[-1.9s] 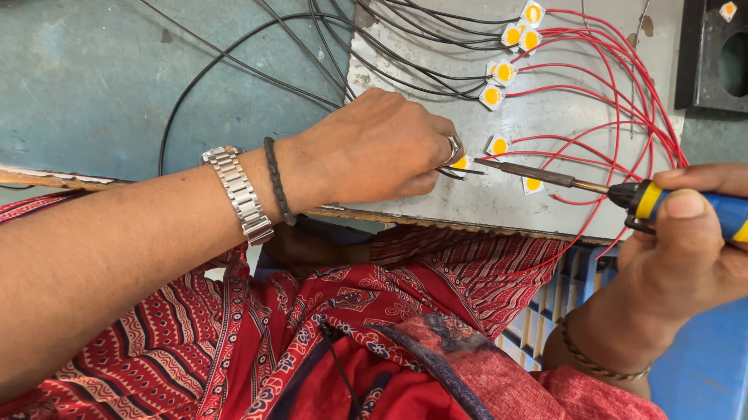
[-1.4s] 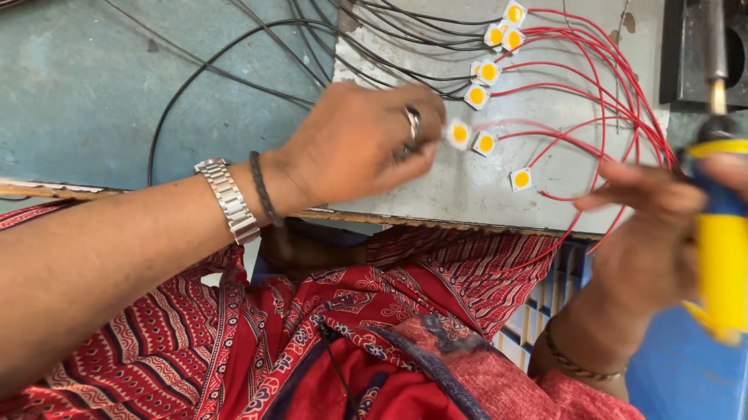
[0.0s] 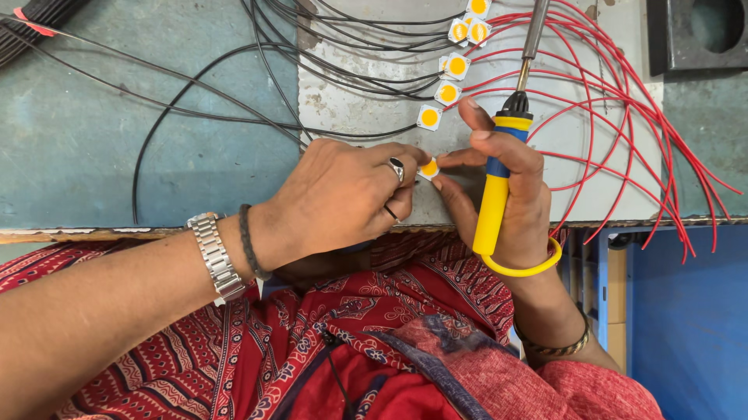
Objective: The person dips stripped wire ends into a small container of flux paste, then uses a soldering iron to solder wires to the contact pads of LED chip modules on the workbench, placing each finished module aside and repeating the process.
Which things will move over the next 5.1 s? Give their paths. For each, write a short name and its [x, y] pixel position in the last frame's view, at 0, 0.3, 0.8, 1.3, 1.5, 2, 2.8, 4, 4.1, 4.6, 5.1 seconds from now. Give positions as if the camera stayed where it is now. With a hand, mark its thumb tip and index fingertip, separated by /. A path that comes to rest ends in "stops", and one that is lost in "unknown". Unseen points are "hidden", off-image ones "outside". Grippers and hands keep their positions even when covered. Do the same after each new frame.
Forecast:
yellow and blue soldering iron: [508, 134] [552, 140] [666, 187] [604, 199] [600, 198] [595, 197] [593, 193] [630, 203] [609, 210] [587, 203] [615, 198]
yellow LED chip module with red lead: [429, 168] [431, 168] [436, 165] [440, 164] stops
black wire: [199, 83] [190, 73] [220, 74] [260, 84] [262, 82] [265, 85] [264, 82] [250, 80] [249, 79] [259, 80] [264, 82]
black wire: [269, 70] [279, 69] [294, 74] [302, 82] [305, 84] [306, 86] [308, 86] [302, 80] [301, 81] [306, 85] [308, 85]
left hand: [405, 193]/[403, 177] [398, 181]/[413, 165] [401, 178]/[410, 169] [399, 177]/[397, 169] [402, 173]/[398, 167] [403, 175]/[400, 161] [406, 178]/[400, 160] [402, 181]/[399, 165] [403, 180]/[400, 164] [405, 177]/[395, 162] [407, 175]/[401, 159]
right hand: [436, 178]/[485, 142] [502, 164]/[535, 135] [740, 222]/[694, 176] [645, 200]/[637, 183] [627, 194]/[630, 185] [615, 189]/[617, 183] [618, 177]/[619, 175] [681, 209]/[664, 203] [646, 214]/[639, 208] [605, 191]/[620, 187] [651, 184]/[646, 183]

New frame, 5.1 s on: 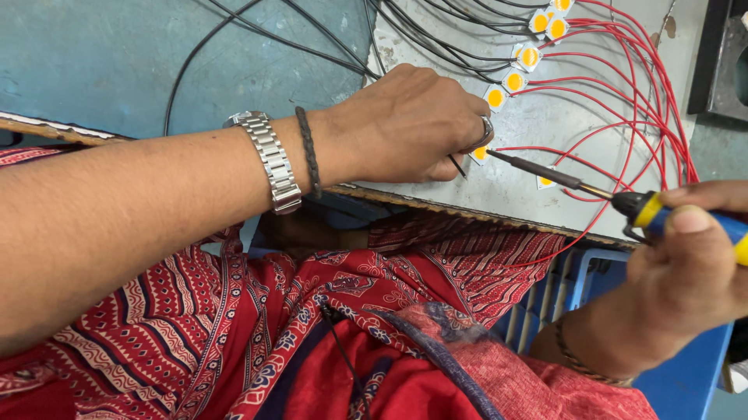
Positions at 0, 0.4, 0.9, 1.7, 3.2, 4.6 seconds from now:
yellow and blue soldering iron: [654, 213] [701, 205] [606, 168] [581, 142] [710, 222] [640, 230]
yellow LED chip module with red lead: [479, 153] [480, 153] [507, 99] [495, 104] stops
yellow LED chip module with red lead: [546, 178] [546, 178] [542, 181] [492, 170] stops
black wire: [316, 26] [316, 27] [252, 35] [262, 53] stops
black wire: [373, 39] [372, 40] [350, 38] [303, 55] [341, 39] [346, 49]
left hand: [449, 155]/[447, 138] [447, 159]/[447, 140] [480, 126]/[464, 106] [456, 179]/[454, 168] [450, 192]/[457, 174] [455, 193]/[467, 172]
right hand: [698, 204]/[686, 204] outside/[720, 201] [547, 194]/[596, 170] [500, 176]/[565, 143] [746, 270]/[728, 224] [664, 220]/[659, 216]

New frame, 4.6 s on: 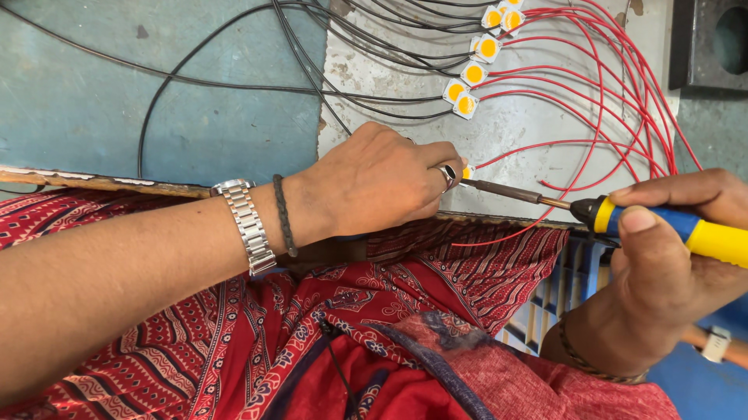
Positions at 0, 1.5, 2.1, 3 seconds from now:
yellow and blue soldering iron: [619, 219] [619, 213] [645, 209] [736, 250]
left hand: [432, 199]/[442, 177] [434, 195]/[423, 184] [434, 199]/[425, 184] [412, 188]/[398, 179]
right hand: [640, 207]/[639, 203] [640, 217]/[644, 213] [682, 211]/[669, 201] outside

